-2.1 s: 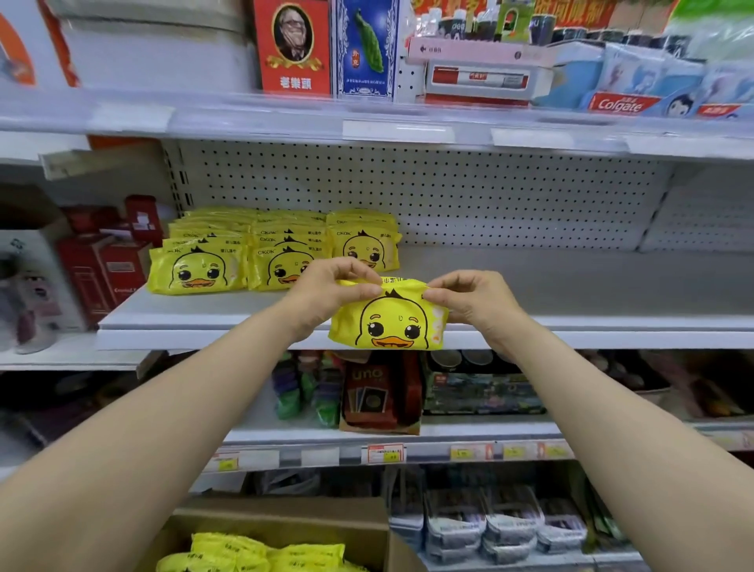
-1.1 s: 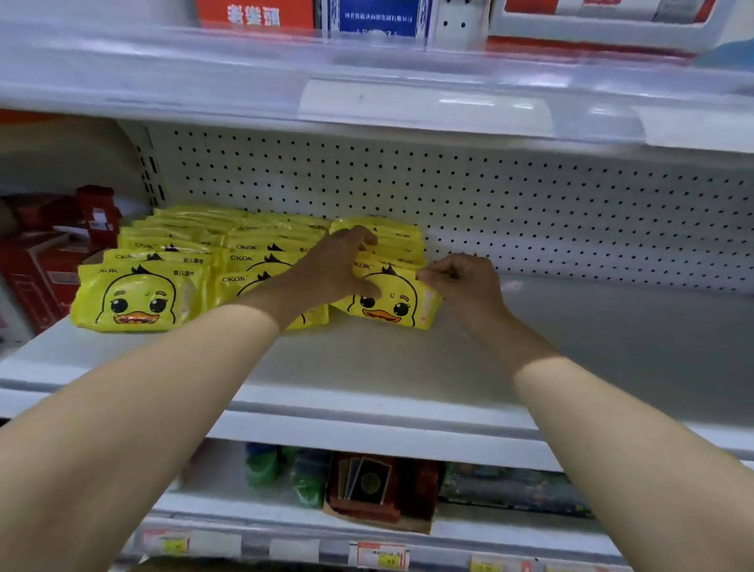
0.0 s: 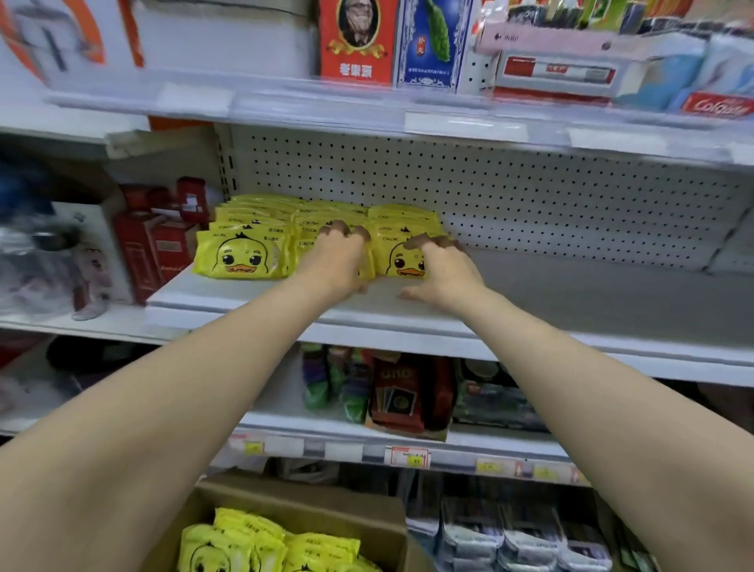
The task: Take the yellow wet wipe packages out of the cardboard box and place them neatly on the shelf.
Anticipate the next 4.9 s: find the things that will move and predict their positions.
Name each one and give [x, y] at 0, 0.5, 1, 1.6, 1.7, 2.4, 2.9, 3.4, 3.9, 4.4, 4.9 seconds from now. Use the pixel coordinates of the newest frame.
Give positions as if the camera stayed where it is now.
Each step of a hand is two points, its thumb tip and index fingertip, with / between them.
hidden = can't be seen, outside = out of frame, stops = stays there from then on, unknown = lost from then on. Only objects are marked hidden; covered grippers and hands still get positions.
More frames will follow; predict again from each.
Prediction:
yellow duck wet wipe pack: hidden [207, 553] [207, 553] [207, 553] [207, 553] [202, 545] outside outside [379, 490] [521, 377] [521, 266]
yellow duck wet wipe pack: hidden outside outside outside outside outside outside outside [441, 483] [559, 388] [568, 306]
left hand: [364, 292]/[360, 241] [280, 451]/[283, 387] outside/[249, 527] outside outside/[251, 560] [207, 568]/[218, 528] outside/[221, 567] outside [369, 498]/[371, 485] [507, 374]/[503, 366] [512, 268]/[501, 259]
right hand: [397, 296]/[406, 248] [340, 444]/[346, 380] outside/[327, 517] outside/[364, 558] outside/[363, 559] [309, 566]/[319, 565] [321, 564]/outside outside [443, 510]/[446, 483] [586, 405]/[582, 381] [584, 304]/[583, 294]

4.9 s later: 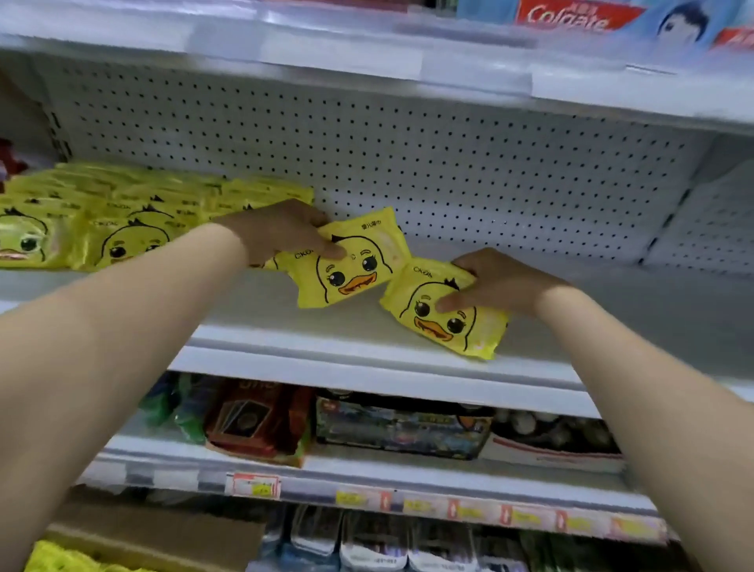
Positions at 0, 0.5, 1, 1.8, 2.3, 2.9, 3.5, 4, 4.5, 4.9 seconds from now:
yellow duck wet wipe pack: [348, 258] [369, 260] [366, 259] [365, 224] [349, 213] [364, 214] [364, 214] [364, 214] [364, 214] hidden
yellow duck wet wipe pack: [445, 308] [443, 314] [443, 314] [443, 314] [443, 314] [443, 314] [438, 310] [437, 303] [439, 305] [421, 258]
left hand: [345, 260]/[342, 248] [362, 255]/[359, 227] [346, 237]/[340, 237] [361, 233]/[364, 209] [345, 221]/[341, 193] [393, 220]/[388, 189] [427, 292]/[421, 274] [422, 270]/[416, 264] [420, 273]/[411, 271] [412, 250]/[403, 228]
right hand: [437, 309]/[445, 295] [404, 248]/[403, 236] [399, 241]/[402, 239] [377, 228]/[393, 199] [360, 219]/[382, 198] [400, 209]/[424, 192] [470, 300]/[473, 290] [470, 282]/[476, 269] [466, 275]/[466, 275] [440, 229]/[445, 231]

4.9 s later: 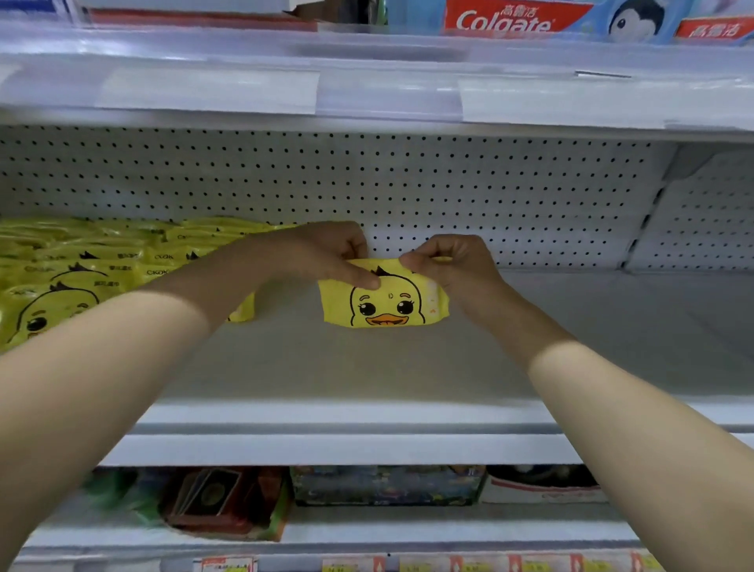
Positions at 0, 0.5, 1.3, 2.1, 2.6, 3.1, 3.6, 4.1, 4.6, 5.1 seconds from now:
yellow duck wet wipe pack: [384, 295] [327, 251] [317, 252] [320, 261] stops
left hand: [373, 289]/[361, 264] [319, 255]/[319, 232] [312, 255]/[304, 213] outside outside outside outside outside outside outside
right hand: [402, 261]/[407, 263] [344, 257]/[357, 214] [347, 253]/[365, 219] outside/[365, 501] outside outside outside outside outside outside

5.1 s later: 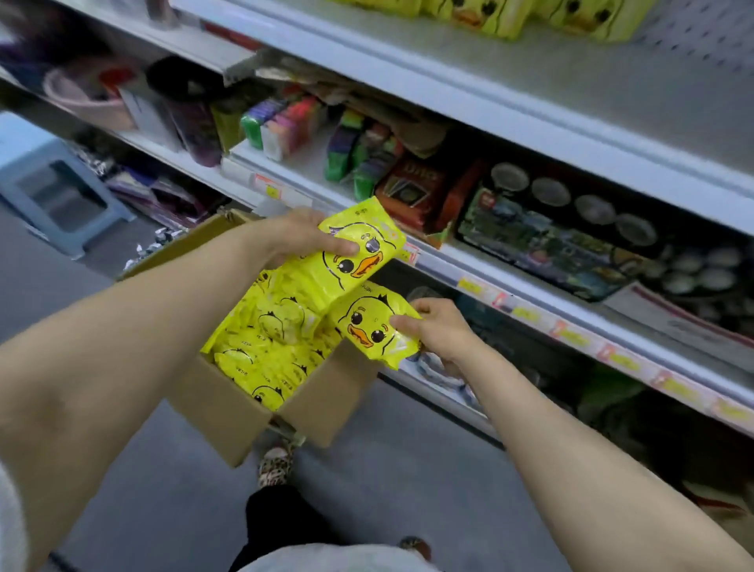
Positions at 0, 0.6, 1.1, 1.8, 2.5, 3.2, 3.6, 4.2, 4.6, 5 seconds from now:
yellow duck wet wipe pack: [350, 251] [592, 89] [625, 1] [580, 10] outside hidden hidden hidden hidden hidden
yellow duck wet wipe pack: [377, 324] [640, 201] outside outside [639, 25] [576, 19] [577, 21] [573, 26] [575, 25] [596, 7]
left hand: [359, 257]/[351, 248] [613, 94]/[606, 81] [647, 4]/outside [592, 13]/outside outside outside outside outside outside outside
right hand: [390, 323]/[396, 323] [673, 213]/[666, 207] outside outside [647, 13]/outside [595, 9]/outside outside outside outside outside

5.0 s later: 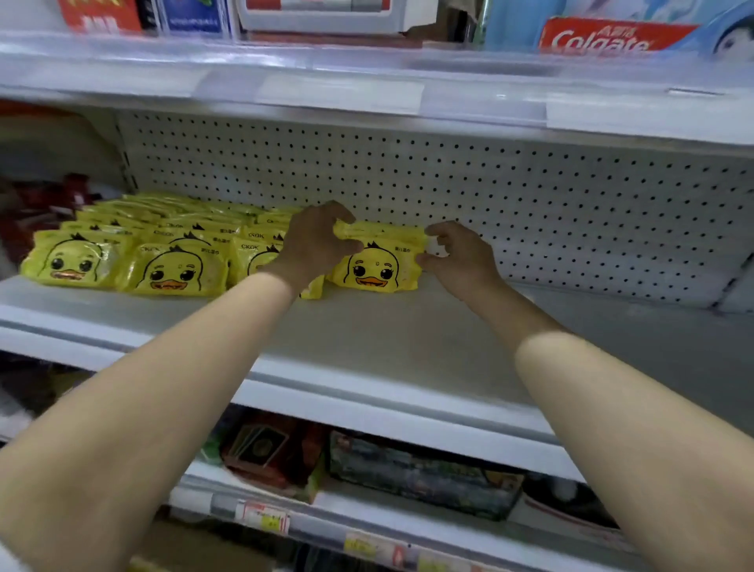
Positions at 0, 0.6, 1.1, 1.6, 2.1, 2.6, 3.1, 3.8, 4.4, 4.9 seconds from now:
yellow duck wet wipe pack: hidden hidden hidden outside outside outside outside outside [246, 571] [355, 336]
yellow duck wet wipe pack: hidden hidden hidden outside outside outside outside outside outside [470, 391]
left hand: [362, 246]/[352, 224] [261, 496]/[237, 433] outside outside outside outside outside outside outside/[262, 542] [366, 341]/[358, 317]
right hand: [418, 257]/[428, 231] [347, 486]/[342, 411] outside outside outside outside outside outside [385, 562]/[400, 529] [467, 375]/[476, 354]

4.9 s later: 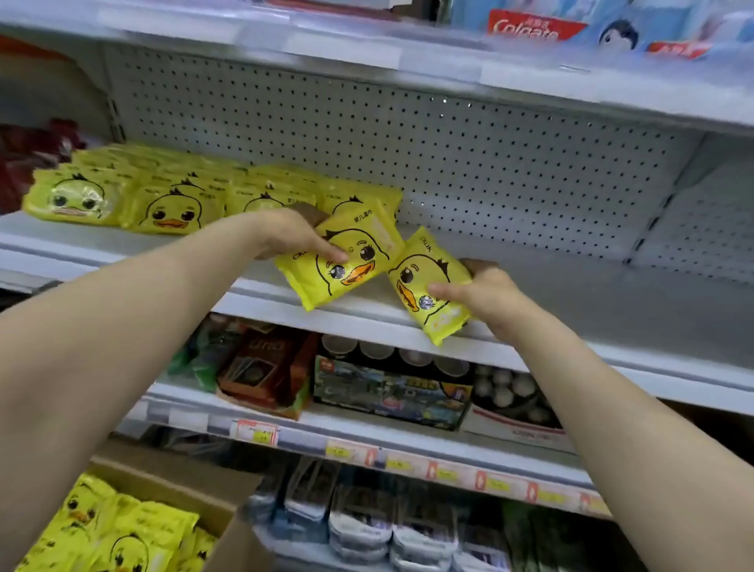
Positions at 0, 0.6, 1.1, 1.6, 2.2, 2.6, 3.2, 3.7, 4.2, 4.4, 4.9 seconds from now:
yellow duck wet wipe pack: [343, 254] [367, 208] [369, 217] [365, 216] [357, 205] [351, 208] [354, 193] stops
yellow duck wet wipe pack: [429, 285] [431, 245] [409, 236] [409, 236] [409, 236] [409, 236] [428, 249] [423, 245] [329, 220] [290, 223] [260, 216]
left hand: [352, 258]/[345, 244] [374, 225]/[372, 212] [374, 215]/[373, 198] [370, 210]/[368, 210] [361, 215]/[363, 196] [353, 213]/[355, 198] [430, 257]/[432, 249] [422, 261]/[416, 245] [327, 257]/[337, 228] [299, 246]/[305, 217] [251, 233]/[252, 192]
right hand: [428, 288]/[437, 274] [447, 269]/[445, 259] [402, 221]/[402, 208] [400, 215]/[402, 215] [383, 199]/[386, 200] [408, 201]/[416, 191] [463, 263]/[465, 259] [454, 258]/[462, 252] [351, 227]/[357, 221] [308, 217]/[313, 209] [317, 217]/[322, 199]

